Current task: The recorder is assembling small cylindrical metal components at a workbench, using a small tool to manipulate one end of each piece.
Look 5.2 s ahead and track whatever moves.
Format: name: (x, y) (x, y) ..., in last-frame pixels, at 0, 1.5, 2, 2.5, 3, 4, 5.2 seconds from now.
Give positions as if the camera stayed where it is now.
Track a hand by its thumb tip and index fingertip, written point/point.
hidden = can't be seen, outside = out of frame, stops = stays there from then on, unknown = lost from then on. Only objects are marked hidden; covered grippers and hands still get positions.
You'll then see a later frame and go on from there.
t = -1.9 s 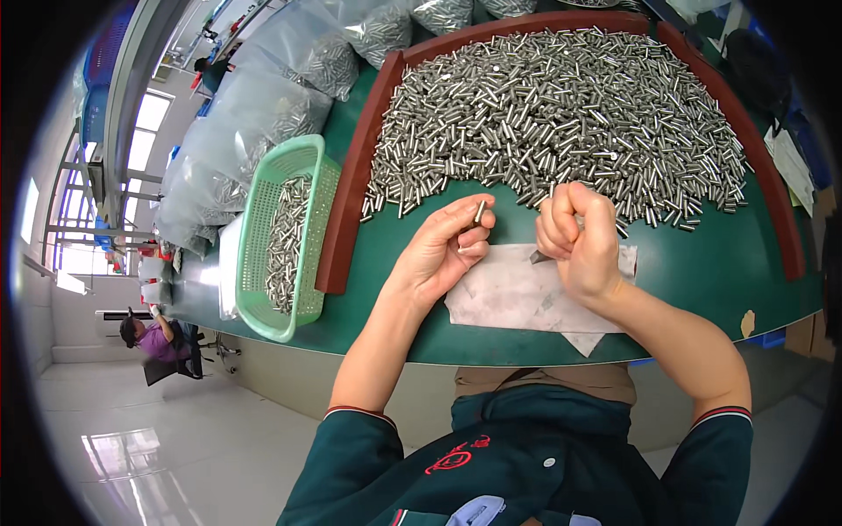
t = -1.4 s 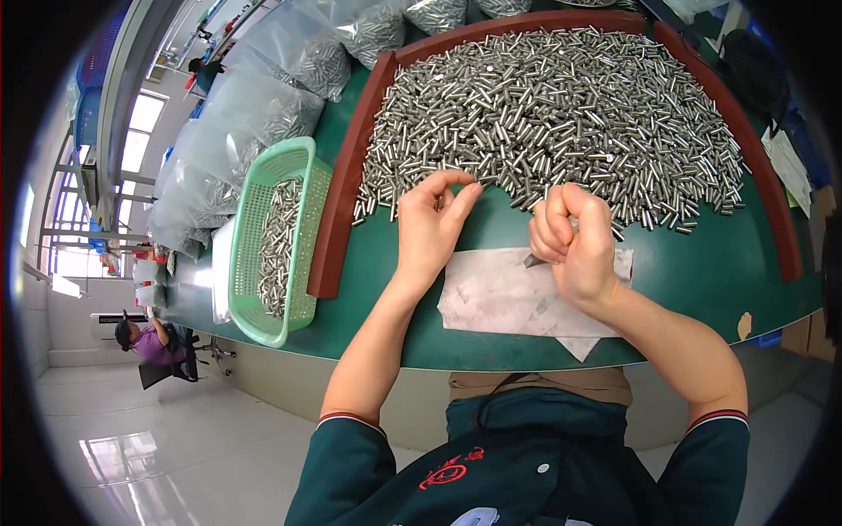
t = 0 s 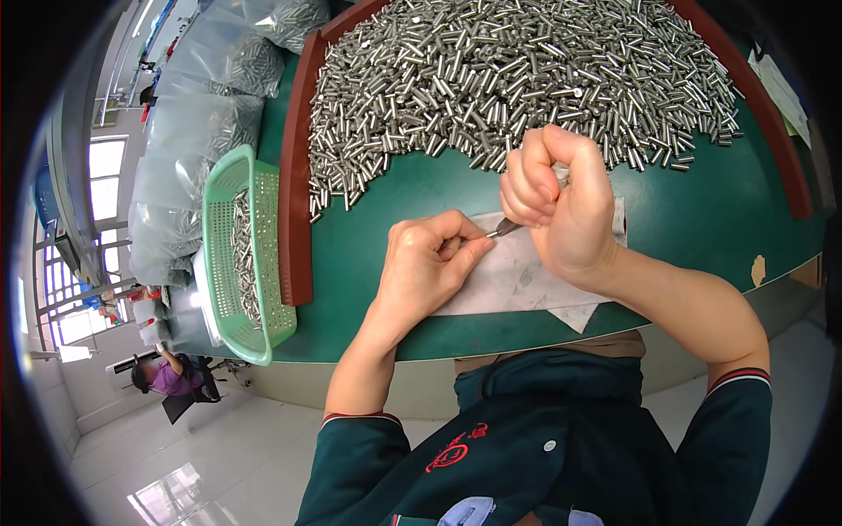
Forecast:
small metal cylinder: (488, 235) (428, 187) hidden hidden hidden hidden hidden
handful of small metal cylinders: hidden (409, 232) hidden hidden hidden (383, 186) hidden
left hand: (479, 243)/(470, 243) (410, 183)/(431, 181) (436, 155)/(420, 156) (438, 176)/(426, 173) (435, 175)/(427, 176) (358, 152)/(387, 175) (418, 159)/(425, 155)
right hand: (544, 132)/(554, 192) (528, 144)/(546, 202) stops

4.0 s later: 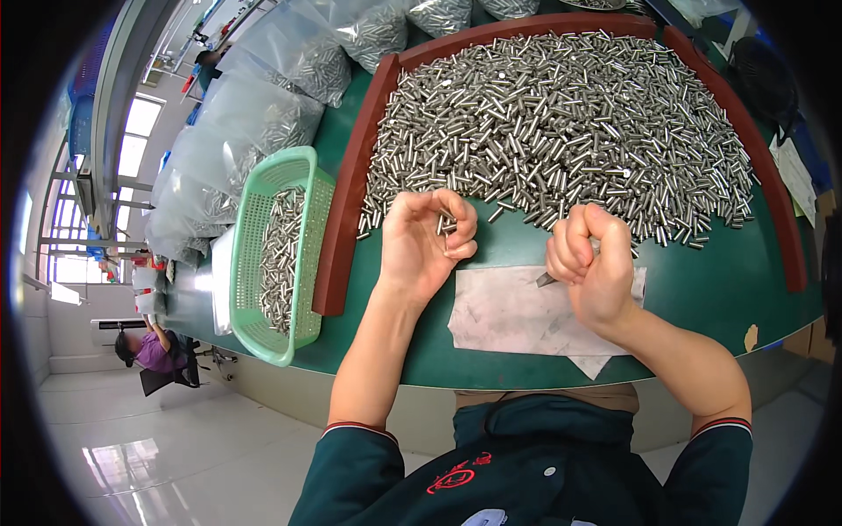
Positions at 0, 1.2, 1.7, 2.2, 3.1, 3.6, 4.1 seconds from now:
left hand: (429, 188)/(452, 215) (480, 206)/(487, 204) (481, 206)/(495, 204) (502, 214)/(499, 204) (479, 210)/(482, 213) (480, 205)/(496, 210) (498, 190)/(496, 184)

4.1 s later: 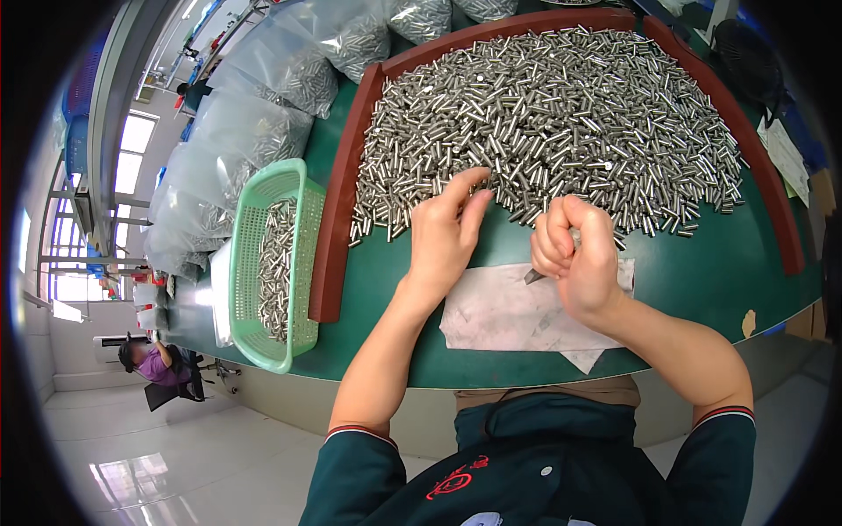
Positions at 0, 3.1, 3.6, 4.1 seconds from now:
left hand: (482, 190)/(480, 184) (463, 202)/(474, 203) (436, 186)/(463, 200) (235, 239)/(241, 231)

